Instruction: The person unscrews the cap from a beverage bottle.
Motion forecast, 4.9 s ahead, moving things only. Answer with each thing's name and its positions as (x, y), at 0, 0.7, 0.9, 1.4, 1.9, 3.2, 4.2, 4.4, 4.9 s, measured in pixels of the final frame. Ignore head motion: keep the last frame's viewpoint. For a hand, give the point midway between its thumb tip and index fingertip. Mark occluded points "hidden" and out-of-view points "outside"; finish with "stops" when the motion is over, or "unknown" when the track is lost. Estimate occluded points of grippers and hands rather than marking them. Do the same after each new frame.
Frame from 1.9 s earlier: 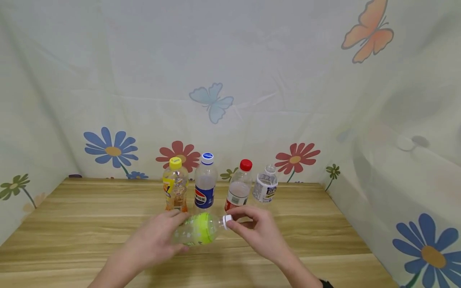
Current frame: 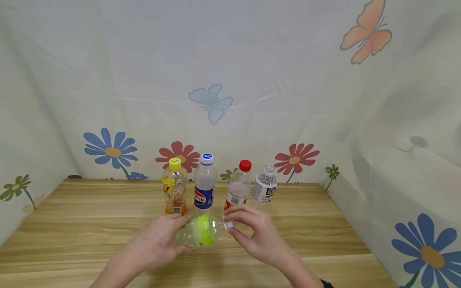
green-label plastic bottle: (193, 232) (194, 233) (194, 233) (194, 232) (193, 233) (193, 233) (190, 232) (190, 230) (187, 222)
left hand: (199, 231) (200, 231) (200, 231) (200, 231) (200, 231) (200, 231) (198, 230) (197, 229) (193, 222)

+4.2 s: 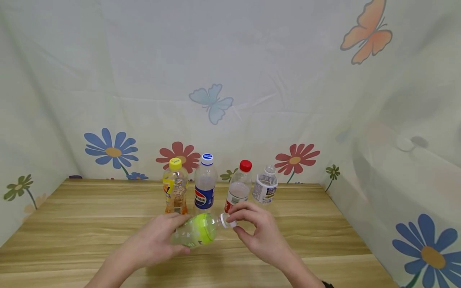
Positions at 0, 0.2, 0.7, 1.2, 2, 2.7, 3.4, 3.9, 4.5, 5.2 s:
green-label plastic bottle: (191, 232) (190, 230) (187, 222) (180, 211) (156, 202) (146, 198) (137, 199) (137, 195) stops
white bottle cap: (231, 222) (232, 221) (230, 225) (225, 238) (223, 245) (222, 243) (219, 239) stops
left hand: (198, 230) (197, 229) (194, 222) (189, 213) (167, 198) (157, 189) (147, 190) (150, 189) (152, 188) (138, 182)
right hand: (234, 222) (233, 220) (231, 224) (225, 238) (223, 243) (223, 241) (220, 238) (220, 237) (219, 237) (231, 192)

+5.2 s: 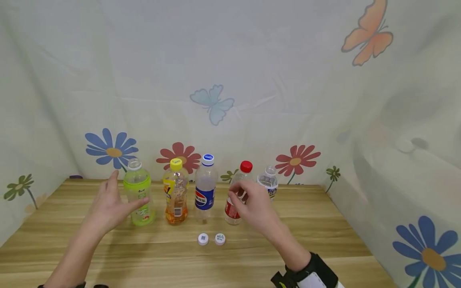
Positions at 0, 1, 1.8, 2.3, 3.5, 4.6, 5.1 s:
red-label clear bottle: (237, 198) (237, 198) (237, 198) (236, 198) (235, 204) (223, 219) (214, 224)
red bottle cap: (246, 166) (246, 166) (246, 166) (243, 167) (247, 171) (239, 183) (237, 191)
left hand: (138, 182) (130, 179) (131, 178) (130, 178) (135, 178) (170, 204) (190, 209)
right hand: (232, 193) (240, 168) (244, 168) (243, 172) (243, 178) (234, 189) (229, 194)

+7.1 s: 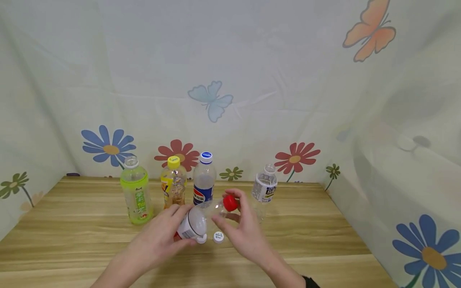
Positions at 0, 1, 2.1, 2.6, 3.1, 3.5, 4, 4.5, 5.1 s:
red-label clear bottle: (196, 223) (192, 223) (187, 227) stops
red bottle cap: (230, 202) (228, 205) (226, 212) (225, 212) (226, 211) (227, 210) (225, 213) stops
left hand: (200, 222) (197, 222) (193, 225) stops
right hand: (222, 201) (228, 202) (225, 212) stops

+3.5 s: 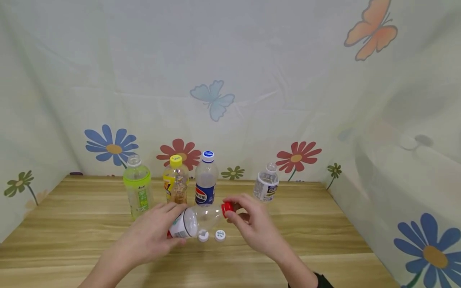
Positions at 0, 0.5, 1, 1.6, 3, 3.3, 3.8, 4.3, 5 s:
red bottle cap: (228, 209) (227, 211) (227, 210) (228, 213) (228, 212) (228, 213) (230, 213) (233, 208) (237, 217)
right hand: (227, 206) (227, 209) (226, 206) (227, 208) (227, 207) (227, 209) (228, 210) (230, 207) (234, 217)

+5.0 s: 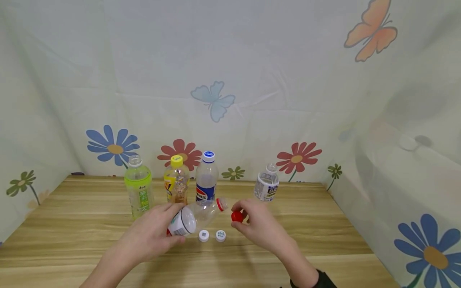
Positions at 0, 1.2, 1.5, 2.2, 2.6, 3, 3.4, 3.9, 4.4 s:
red-label clear bottle: (187, 220) (188, 220) (188, 221) (189, 221) (189, 221) (189, 221) (192, 222) (196, 220) (203, 218)
red bottle cap: (237, 217) (237, 231) stops
left hand: (191, 219) (193, 219) (192, 220) (192, 220) (193, 219) (194, 220) (196, 221) (200, 220) (207, 220)
right hand: (235, 217) (238, 231) (238, 233) (240, 234) (241, 236) (239, 234) (234, 226) (216, 219) (214, 214)

